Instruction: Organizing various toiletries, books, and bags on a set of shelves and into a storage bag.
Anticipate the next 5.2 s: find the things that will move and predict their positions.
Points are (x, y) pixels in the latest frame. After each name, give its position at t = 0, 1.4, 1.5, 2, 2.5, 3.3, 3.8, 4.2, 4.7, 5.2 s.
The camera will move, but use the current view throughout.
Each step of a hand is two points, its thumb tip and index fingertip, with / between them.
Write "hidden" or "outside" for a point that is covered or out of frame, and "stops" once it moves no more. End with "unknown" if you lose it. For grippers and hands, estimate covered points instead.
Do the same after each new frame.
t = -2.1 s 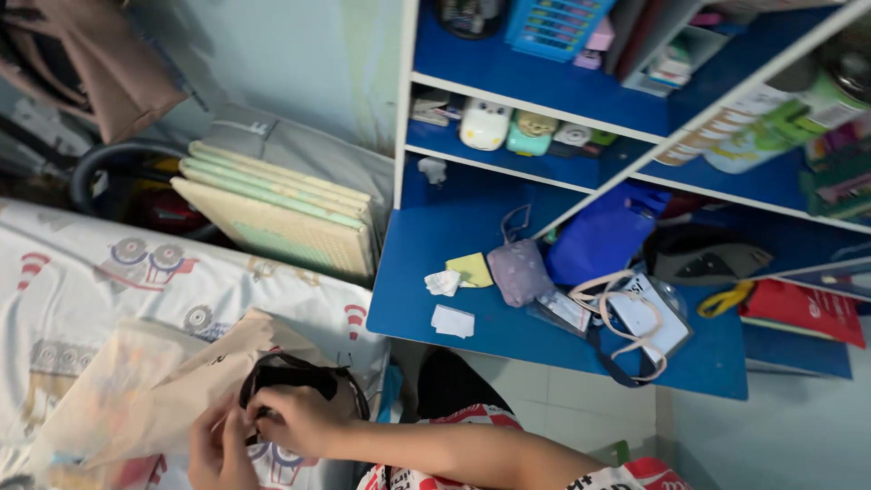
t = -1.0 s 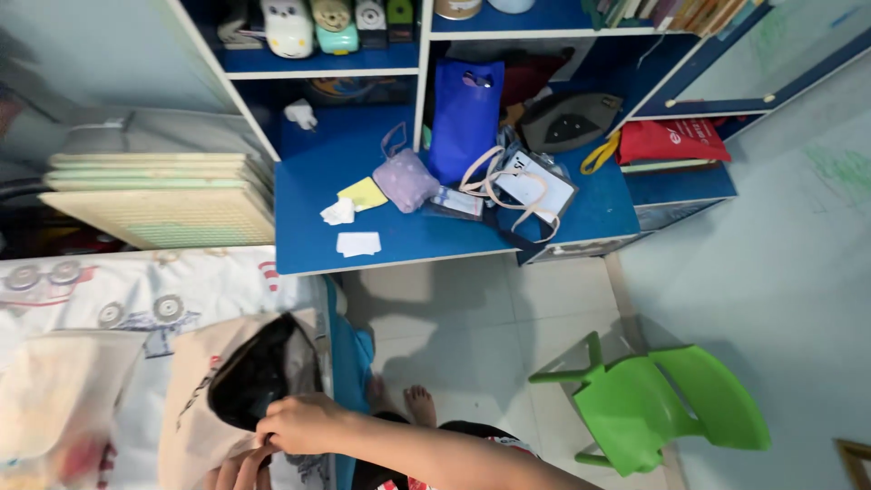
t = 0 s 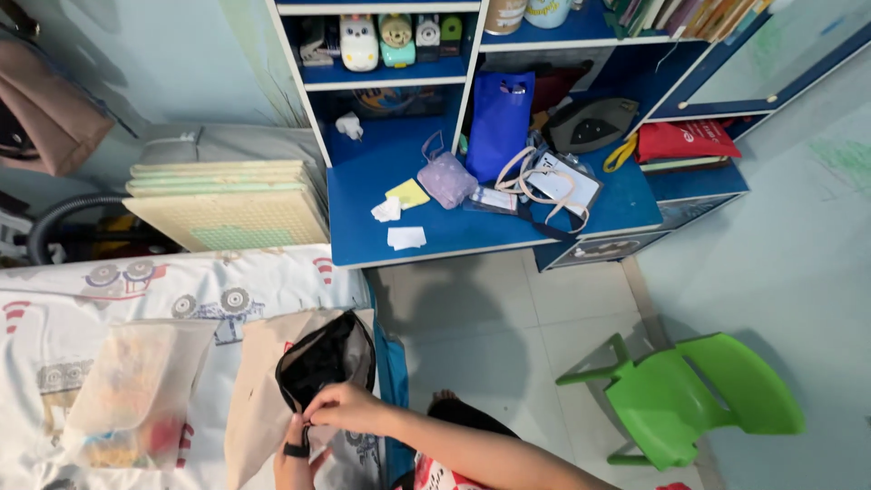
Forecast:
beige zippered pouch: (299, 381) (219, 432) (211, 442) (188, 443) (202, 457) (229, 474) (224, 471) hidden hidden hidden
left hand: (295, 419)/(309, 415) outside outside outside (304, 460)/(302, 459) (307, 477)/(300, 480) outside unknown
right hand: (314, 422)/(307, 419) (353, 439)/(344, 414) (356, 445)/(342, 415) (340, 431)/(332, 415) (350, 448)/(341, 443) (319, 472)/(321, 475) (371, 419)/(365, 424) (393, 387)/(393, 391) (521, 253)/(517, 251) (564, 131)/(573, 116)

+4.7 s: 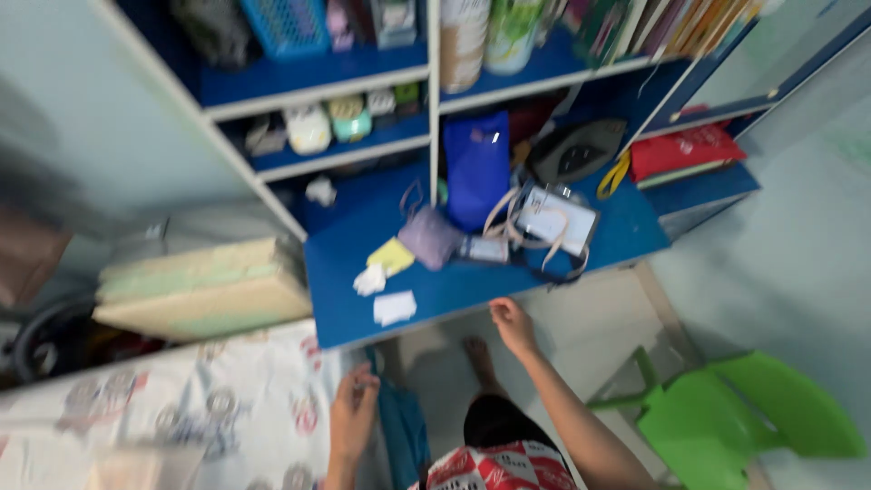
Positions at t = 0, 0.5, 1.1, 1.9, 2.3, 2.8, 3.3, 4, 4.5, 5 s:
blue fabric tote bag: (476, 167) (476, 167) (486, 181) (489, 195) (486, 206) (508, 181) (495, 233) (455, 248) (454, 241) (453, 223)
left hand: (373, 383)/(367, 366) (456, 252)/(451, 240) (485, 168)/(452, 155) (482, 188)/(468, 175) (485, 202)/(478, 183) (555, 188)/(556, 168) (491, 186)/(490, 179) (427, 225)/(422, 225) (434, 219)/(426, 218) (440, 200)/(406, 186)
right hand: (491, 307)/(488, 304) (517, 168)/(526, 148) (516, 202)/(512, 189) (515, 178)/(508, 170) (493, 215)/(496, 212) (524, 198)/(515, 189) (515, 221)/(498, 206) (494, 218)/(491, 192) (482, 256)/(466, 204) (464, 233)/(455, 226)

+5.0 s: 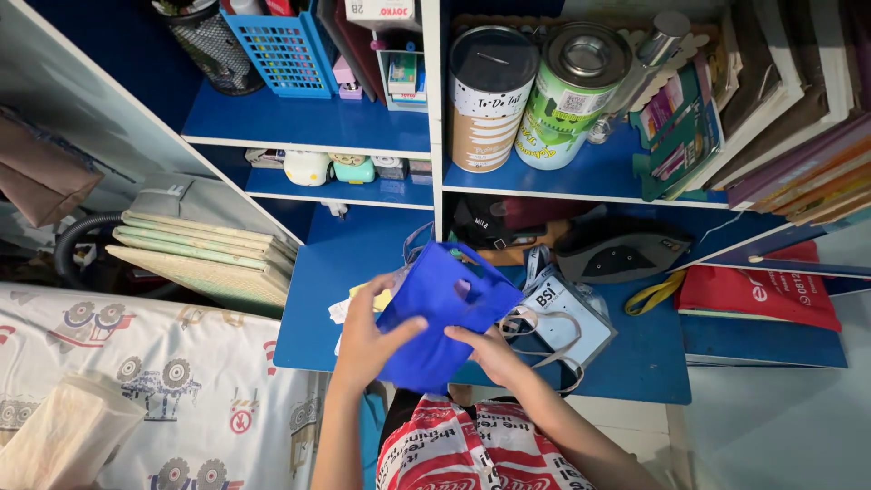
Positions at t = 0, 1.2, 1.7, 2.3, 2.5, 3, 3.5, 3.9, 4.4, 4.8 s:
blue fabric tote bag: (442, 316) (360, 276) (373, 265) (373, 265) (373, 265) (373, 265) (373, 265) (373, 265) (373, 265) hidden
dark smartphone: hidden hidden (515, 249) (555, 292) (586, 296) (712, 333) (782, 365) (820, 355) (868, 360) (858, 288)
blue mirrored cabinet door: (810, 252) (810, 252) (810, 252) (810, 252) (810, 252) outside outside outside outside outside
left hand: (413, 317)/(384, 282) (360, 273)/(341, 256) (408, 267)/(406, 249) (525, 309)/(530, 295) (560, 325)/(560, 308) (693, 355)/(689, 341) (771, 380)/(754, 366) (809, 363)/(788, 351) (861, 360)/(830, 349) (870, 261)/(860, 249)
right hand: (449, 333)/(446, 316) (543, 239)/(538, 240) (556, 251)/(555, 251) (610, 287)/(610, 282) (723, 264)/(725, 255) outside outside outside outside outside

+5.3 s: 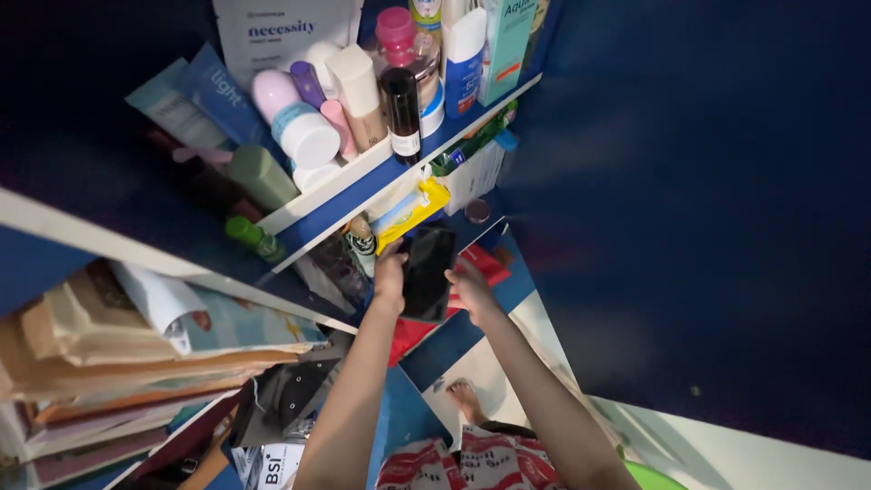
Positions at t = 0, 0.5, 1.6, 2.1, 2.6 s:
dark smartphone: (427, 274) (423, 258) (421, 241) (436, 230) (435, 232)
left hand: (405, 255)/(405, 237) (399, 252)/(398, 238) (395, 274)/(378, 261) (399, 248)/(399, 238) (390, 245)/(389, 241)
right hand: (447, 271)/(448, 258) (438, 258)/(442, 246) (433, 239)/(446, 230) (435, 246)/(449, 236) (430, 238)/(439, 234)

